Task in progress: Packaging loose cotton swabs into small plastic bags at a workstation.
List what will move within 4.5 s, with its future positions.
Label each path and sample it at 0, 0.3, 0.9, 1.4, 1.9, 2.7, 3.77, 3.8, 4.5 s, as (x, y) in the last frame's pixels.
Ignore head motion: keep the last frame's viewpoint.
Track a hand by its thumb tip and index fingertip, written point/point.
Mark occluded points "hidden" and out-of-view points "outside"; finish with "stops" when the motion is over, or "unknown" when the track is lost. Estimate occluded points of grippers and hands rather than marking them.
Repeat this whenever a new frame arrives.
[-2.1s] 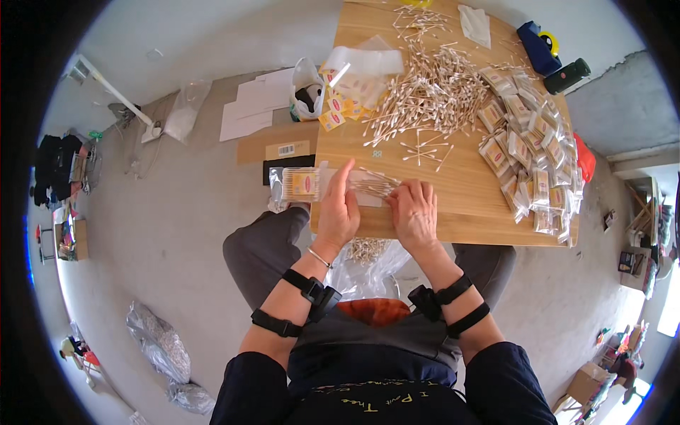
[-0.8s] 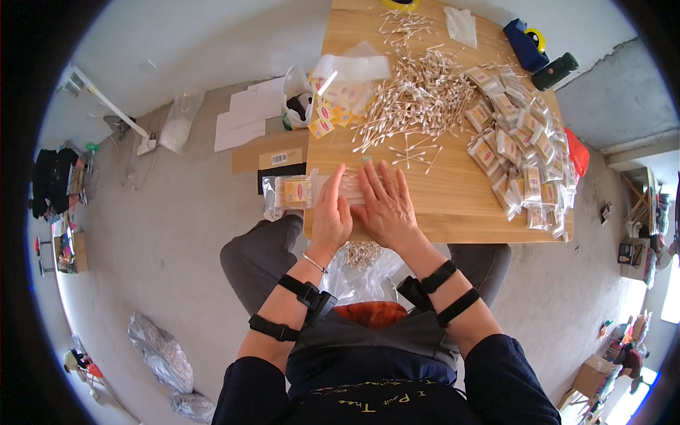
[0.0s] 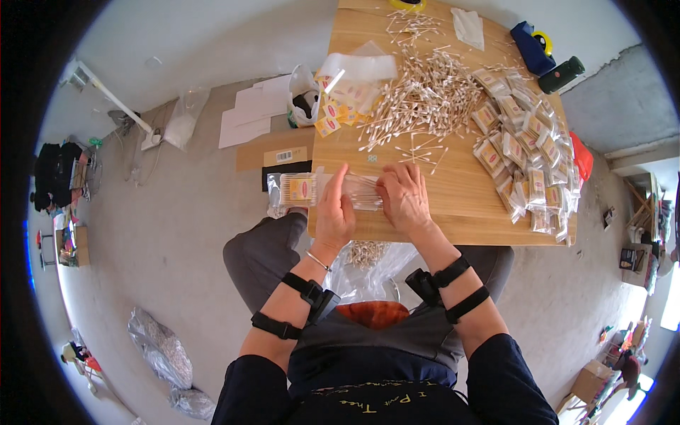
left hand: (341, 196)/(345, 164) (342, 196)/(344, 165) (347, 195)/(347, 164) (369, 202)/(368, 174) (371, 202)/(366, 178) (345, 191)/(332, 162) (346, 194)/(337, 163) (346, 193)/(338, 163) (350, 187)/(341, 164)
right hand: (383, 189)/(382, 181) (388, 176)/(390, 173) (410, 184)/(406, 175) (407, 177)/(418, 159) (419, 163)/(421, 158) (386, 180)/(387, 175) (392, 191)/(388, 182) (390, 191)/(384, 182) (390, 188)/(393, 186)

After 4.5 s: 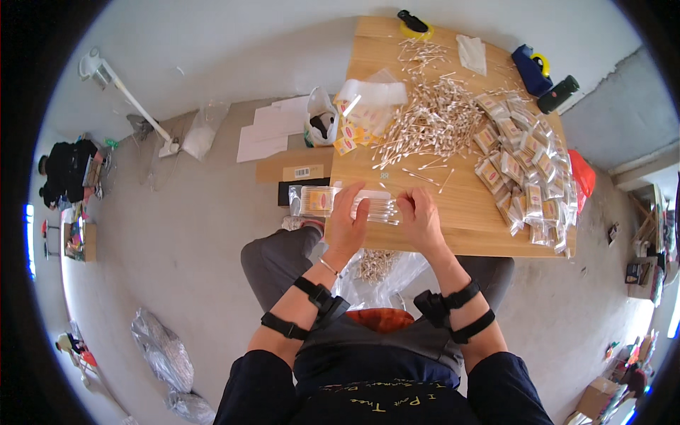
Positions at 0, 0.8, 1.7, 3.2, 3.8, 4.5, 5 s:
left hand: (363, 199)/(357, 178) (424, 262)/(424, 242) (428, 273)/(428, 259) (411, 260)/(408, 260) (428, 271)/(450, 267) (431, 275)/(445, 265) (417, 260)/(426, 248)
right hand: (400, 201)/(402, 199) (430, 264)/(439, 265) (428, 275)/(436, 271) (442, 272)/(434, 268) (436, 281)/(425, 276) (436, 279)/(421, 277) (432, 272)/(421, 268)

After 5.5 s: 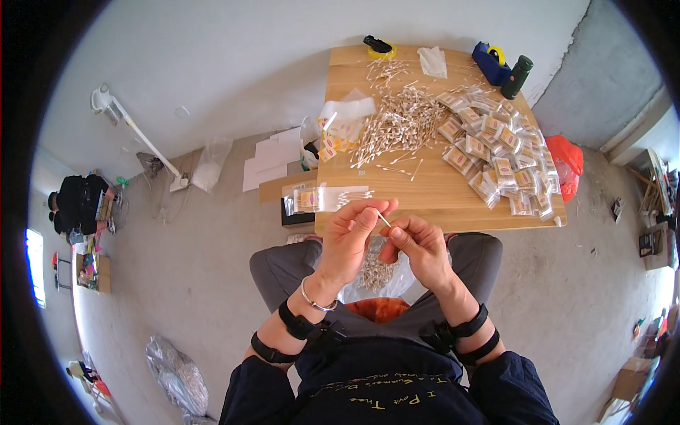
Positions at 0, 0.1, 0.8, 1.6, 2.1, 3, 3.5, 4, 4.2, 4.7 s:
single cotton swab: (385, 220) (382, 220) (373, 211) hidden hidden hidden hidden hidden hidden hidden
left hand: (368, 211)/(380, 199) (367, 213)/(379, 203) (333, 223)/(334, 215) (329, 192)/(336, 179) (328, 191)/(338, 179) unknown
right hand: (394, 228)/(381, 231) (399, 223)/(379, 228) (383, 212)/(383, 210) (391, 181)/(385, 173) (397, 182)/(384, 174) (341, 242)/(355, 204) (355, 218)/(359, 182) (373, 186)/(372, 173) (377, 185)/(373, 173) (372, 182)/(368, 174)

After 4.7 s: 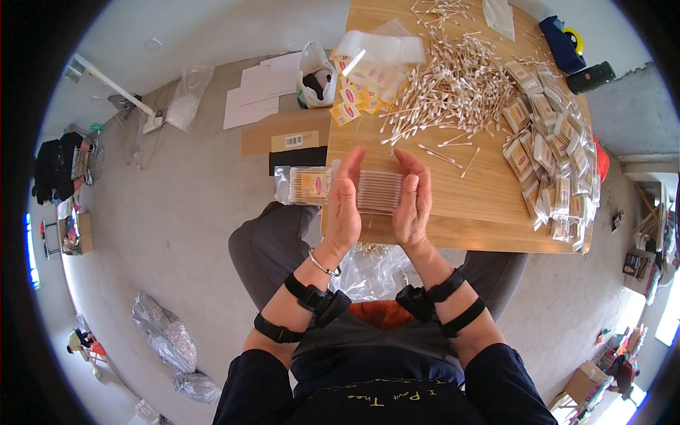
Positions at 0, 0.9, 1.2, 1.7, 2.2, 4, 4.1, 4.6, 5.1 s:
bunch of cotton swabs: (378, 190) (375, 188) (372, 187) (373, 186) (372, 187) (372, 181) stops
right hand: (412, 174)/(403, 153) (369, 213)/(398, 162) (363, 214)/(390, 165) (364, 213)/(391, 163) (365, 211)/(390, 164) (370, 209)/(390, 164) stops

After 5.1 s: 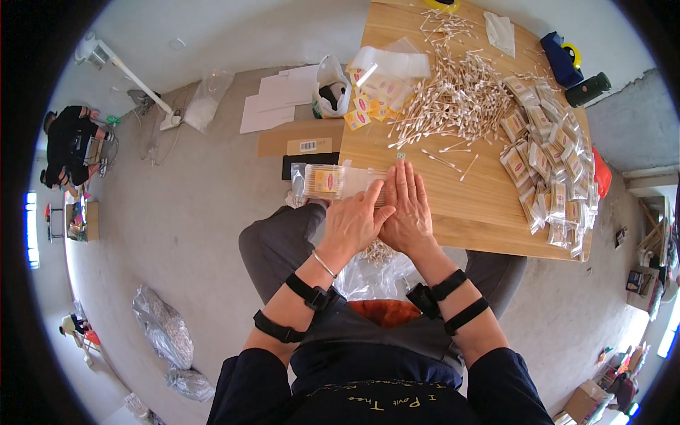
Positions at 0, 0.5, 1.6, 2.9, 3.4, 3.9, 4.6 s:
bunch of cotton swabs: (378, 178) (380, 180) (373, 188) (351, 186) (359, 185) (331, 183) hidden
left hand: (393, 207)/(377, 177) (390, 203)/(379, 177) (363, 187)/(364, 161) (315, 170)/(315, 151) (296, 165)/(305, 145) (303, 166)/(316, 147) (396, 154)/(402, 131)
right hand: (376, 204)/(394, 168) (373, 206)/(394, 168) (366, 207)/(391, 174) (342, 204)/(367, 169) (367, 184)/(391, 157) (342, 174)/(357, 148) (444, 168)/(451, 148)

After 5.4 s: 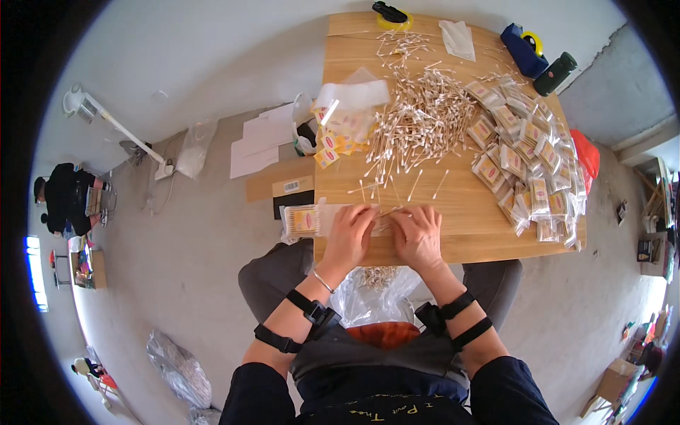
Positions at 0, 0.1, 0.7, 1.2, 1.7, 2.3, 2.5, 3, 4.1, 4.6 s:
bunch of cotton swabs: (384, 217) (385, 219) (380, 225) (386, 226) (392, 229) (394, 225) (394, 226) (375, 220) (384, 220) (367, 219)
left hand: (371, 223)/(376, 212) (370, 228)/(371, 210) (364, 229)/(360, 202) (368, 229)/(372, 207) (375, 230)/(380, 222) (375, 229)/(377, 212) (375, 230)/(376, 212) (370, 228)/(359, 194) (360, 228)/(373, 205) (351, 225)/(354, 194)
right hand: (394, 226)/(393, 218) (392, 212)/(399, 205) (391, 203)/(394, 194) (391, 208)/(392, 199) (412, 198)/(414, 195) (438, 187)/(444, 180) (418, 196)/(416, 189) (393, 227)/(393, 204) (390, 239)/(385, 231) (357, 253)/(372, 210)

